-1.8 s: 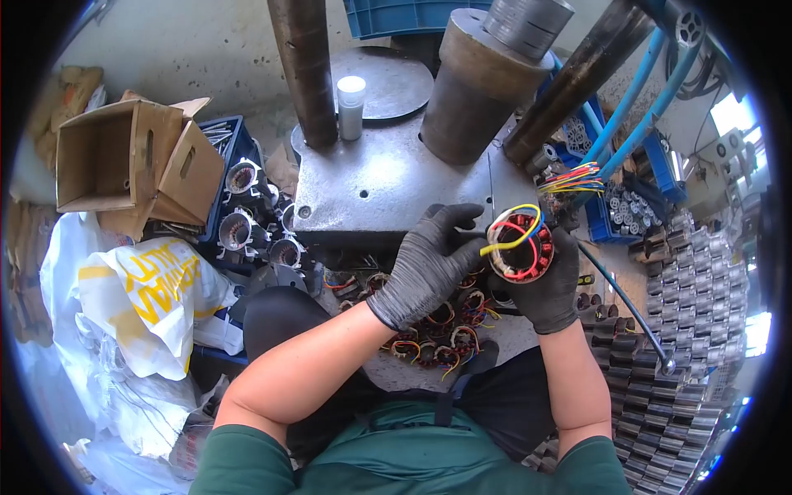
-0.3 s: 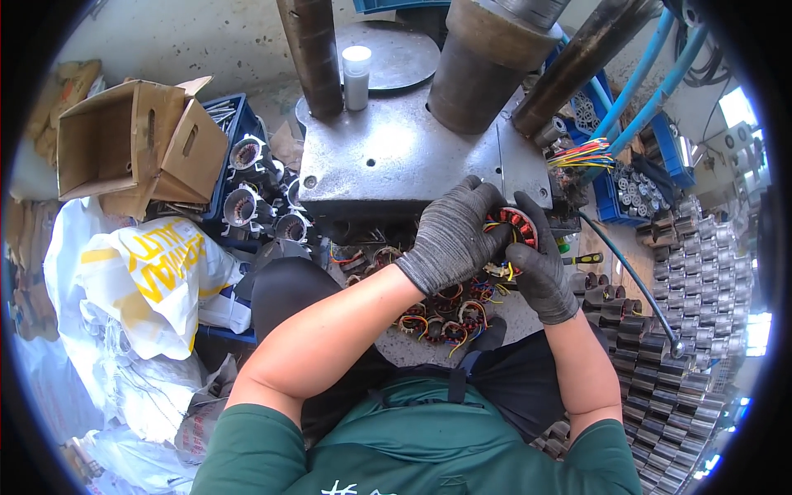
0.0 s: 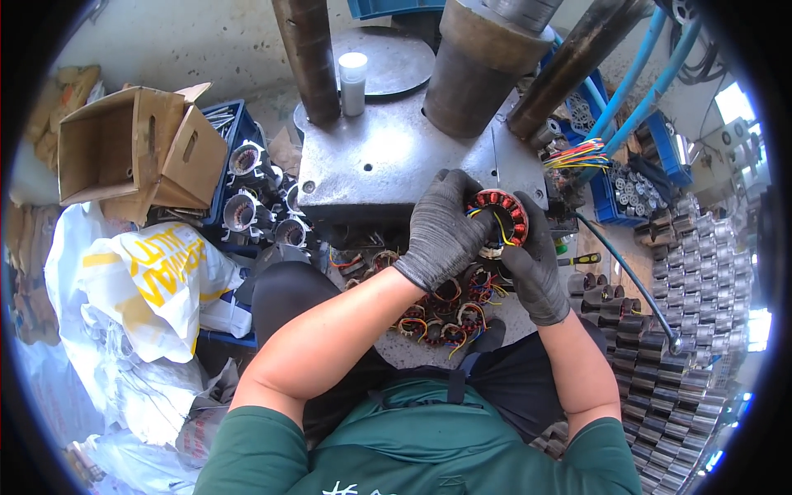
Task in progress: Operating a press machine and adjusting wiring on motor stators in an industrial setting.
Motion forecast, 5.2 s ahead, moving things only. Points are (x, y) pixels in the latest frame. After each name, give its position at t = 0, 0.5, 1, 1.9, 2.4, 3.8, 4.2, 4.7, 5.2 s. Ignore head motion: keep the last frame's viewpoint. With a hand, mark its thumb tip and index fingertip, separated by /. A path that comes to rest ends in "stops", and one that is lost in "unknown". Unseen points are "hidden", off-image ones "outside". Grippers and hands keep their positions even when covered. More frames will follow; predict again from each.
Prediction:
stator with red windings and coloured leads: (497, 223) (526, 236) (507, 233) (628, 48) outside outside stops
shiny steel motor housing: hidden hidden hidden hidden hidden hidden (285, 383) (286, 382) (246, 375)
blue press lever with chrome knob: (631, 272) (631, 272) (631, 272) (631, 272) (631, 272) (631, 272) (632, 263) (633, 254) (633, 246)
left hand: (484, 213)/(472, 196) (499, 277)/(523, 215) (506, 279)/(500, 232) (601, 78)/(614, 44) outside outside (262, 330)/(254, 323) (304, 383)/(284, 374) (271, 347)/(265, 348)
right hand: (504, 253)/(515, 192) (540, 243)/(517, 201) (535, 229)/(517, 191) (568, 190)/(560, 157) (496, 205)/(499, 175) (492, 279)/(497, 243) (556, 265)/(551, 234) (671, 326)/(684, 296) (695, 274)/(699, 267)

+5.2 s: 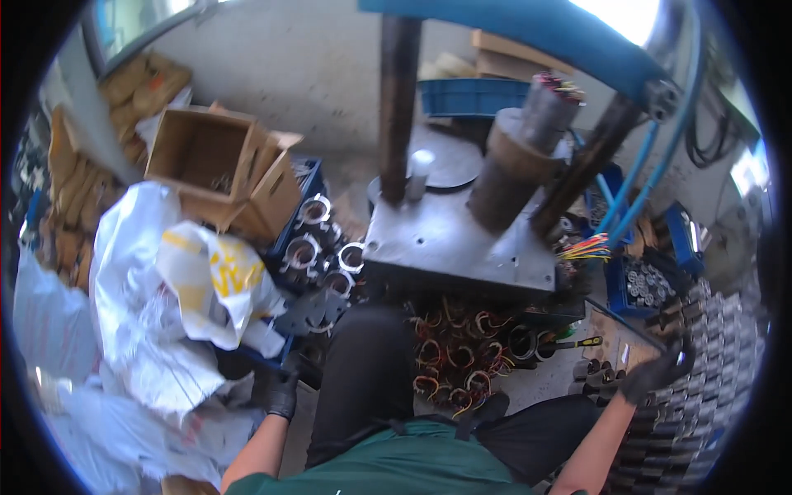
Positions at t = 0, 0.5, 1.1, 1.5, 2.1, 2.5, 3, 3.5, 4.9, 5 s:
shiny steel motor housing: (267, 385) (357, 212) (526, 54) (563, 60) (581, 70) (573, 69) stops
blue press lever with chrome knob: (631, 325) (628, 301) (664, 301) (664, 304) (666, 310) (632, 321) (601, 347) (596, 357) stops
left hand: (296, 370)/(288, 371) (295, 208)/(325, 189) (491, 30)/(490, 32) (542, 35)/(535, 32) (580, 68)/(553, 42) (576, 72)/(546, 42) (569, 115)/(540, 85) (574, 120)/(543, 83) (583, 121)/(543, 74) (582, 122)/(543, 75)
right hand: (681, 339)/(686, 334) (690, 289)/(697, 287) (683, 290)/(693, 289) (682, 291)/(693, 291) (685, 296)/(694, 298) (685, 308)/(688, 296) (603, 414)/(604, 400) (587, 420)/(591, 418) (599, 417)/(601, 410) (602, 416)/(602, 408)

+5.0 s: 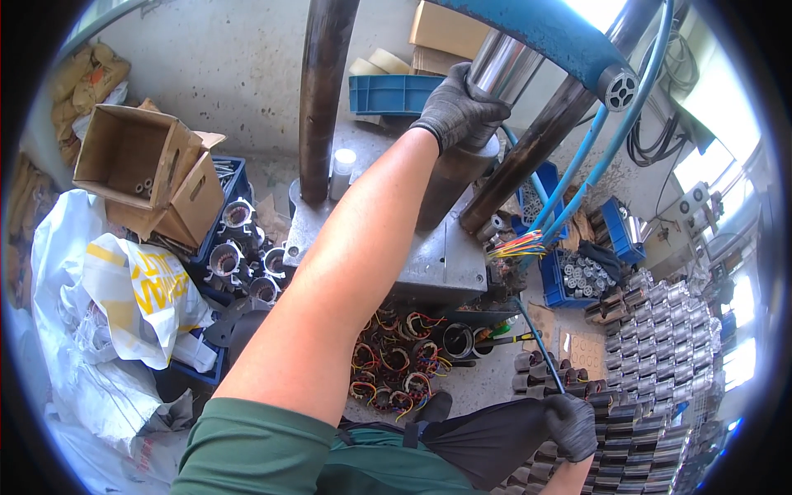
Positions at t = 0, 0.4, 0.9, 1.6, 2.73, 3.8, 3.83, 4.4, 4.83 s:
shiny steel motor housing: (504, 67) (507, 69) (504, 70) (490, 83) (482, 96) stops
blue press lever with chrome knob: (541, 350) (572, 307) (542, 349) (538, 350) (542, 344) (543, 340) (544, 342) (553, 337) (577, 292)
left hand: (514, 118)/(475, 70) (514, 122)/(476, 62) (509, 118)/(473, 61) (504, 115)/(470, 69) (501, 111)/(467, 81) (505, 114)/(468, 85) (506, 114)/(469, 85) (507, 117)/(474, 83) (501, 114)/(475, 77)
right hand: (550, 410)/(550, 402) (635, 291)/(636, 279) (548, 413)/(547, 405) (539, 410)/(544, 410) (552, 406)/(549, 394) (556, 402)/(552, 390) (555, 404)/(552, 392) (588, 373)/(586, 362) (633, 245)/(635, 241)

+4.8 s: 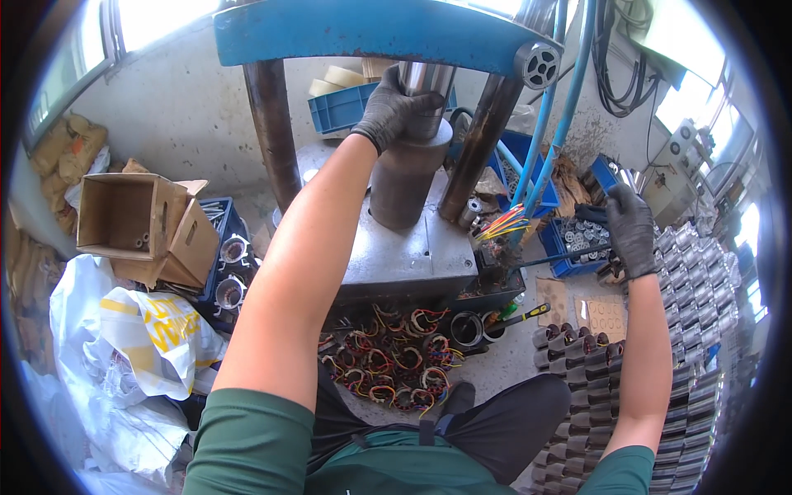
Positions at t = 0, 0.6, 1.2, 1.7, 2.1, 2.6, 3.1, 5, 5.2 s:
shiny steel motor housing: (426, 84) (346, 202) (343, 228) (321, 215) (296, 201) (329, 209) (424, 329) hidden hidden
dull grey metal guide sleeve: (421, 125) (380, 241) (367, 261) (361, 272) (384, 222) (420, 103) stops
blue press lever with chrome knob: (567, 256) (550, 290) (562, 308) stops
left hand: (442, 102)/(413, 72) (349, 212)/(368, 190) (350, 235)/(357, 211) (307, 227)/(340, 203) (276, 207)/(307, 190) (321, 221)/(344, 199) (409, 358)/(430, 299) (355, 355)/(353, 348) (364, 356)/(355, 346)
right hand: (611, 196)/(613, 191) (586, 302)/(593, 269) (367, 284)/(387, 219) (364, 300)/(373, 236) (388, 256)/(417, 187) (408, 123)/(445, 97) (439, 338)/(437, 306) (513, 475)/(514, 471) (534, 444)/(534, 437)

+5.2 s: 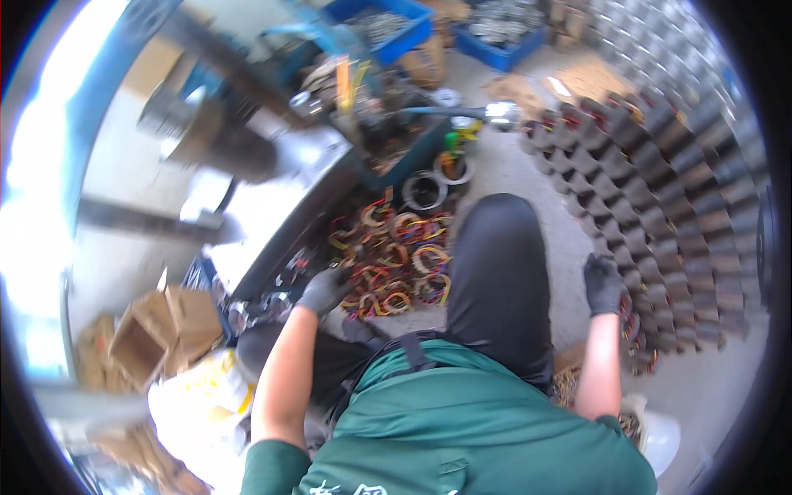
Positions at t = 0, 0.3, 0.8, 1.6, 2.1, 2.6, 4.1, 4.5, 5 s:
stator with red windings and coloured leads: hidden hidden hidden (379, 238) (312, 209) (292, 198) (225, 227) (240, 220) (263, 222)
thin metal rod: hidden (296, 163) (296, 163) (296, 163) (296, 163) (296, 163) (296, 163) (331, 143) (250, 177)
left hand: (357, 282)/(350, 277) (374, 277)/(365, 271) (397, 254)/(391, 233) (386, 252)/(377, 238) (272, 213)/(325, 194) (274, 230)/(292, 198) (215, 240)/(229, 201) (236, 230)/(248, 207) (294, 235)/(237, 212)
right hand: (608, 266)/(604, 257) (513, 224)/(505, 212) (349, 187)/(341, 175) (345, 165)/(359, 163) (311, 189)/(306, 182) (300, 179)/(296, 173) (307, 162)/(305, 157) (331, 152)/(334, 150) (269, 160)/(264, 148)

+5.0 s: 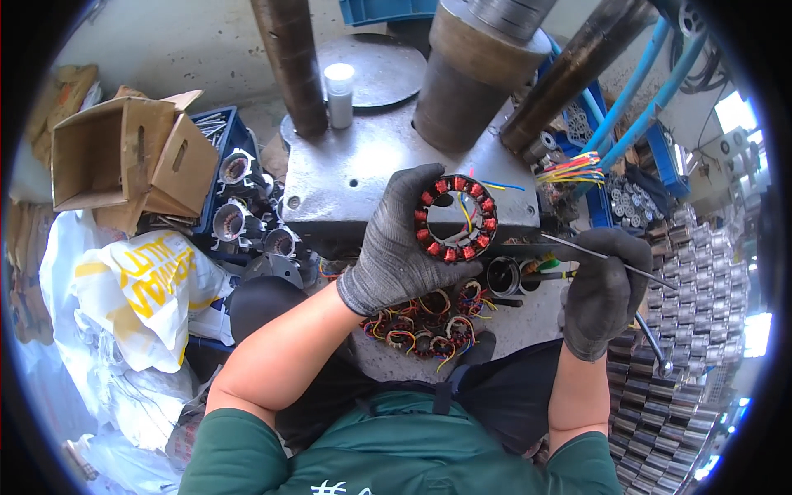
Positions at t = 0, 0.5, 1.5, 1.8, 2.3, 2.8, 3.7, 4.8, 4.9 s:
stator with red windings and coloured leads: (455, 219) (470, 238) (472, 242) (467, 234) (467, 232) (463, 223) (496, 249) stops
thin metal rod: (609, 260) (577, 271) (544, 288) (570, 276) (576, 221) (501, 157) (501, 174) stops
left hand: (471, 269)/(436, 168) (473, 281)/(459, 186) (473, 272)/(470, 192) (469, 276)/(461, 191) (478, 287)/(449, 176) (476, 274)/(446, 167) (486, 281)/(480, 224) (479, 256)/(481, 223) (481, 254)/(477, 209)
right hand: (617, 261)/(613, 234) (563, 271)/(571, 251) (515, 266)/(516, 259) (551, 267)/(556, 256) (567, 214)/(575, 202) (491, 204)/(497, 178) (534, 222)/(497, 205) (509, 256)/(484, 214) (507, 262)/(485, 212)

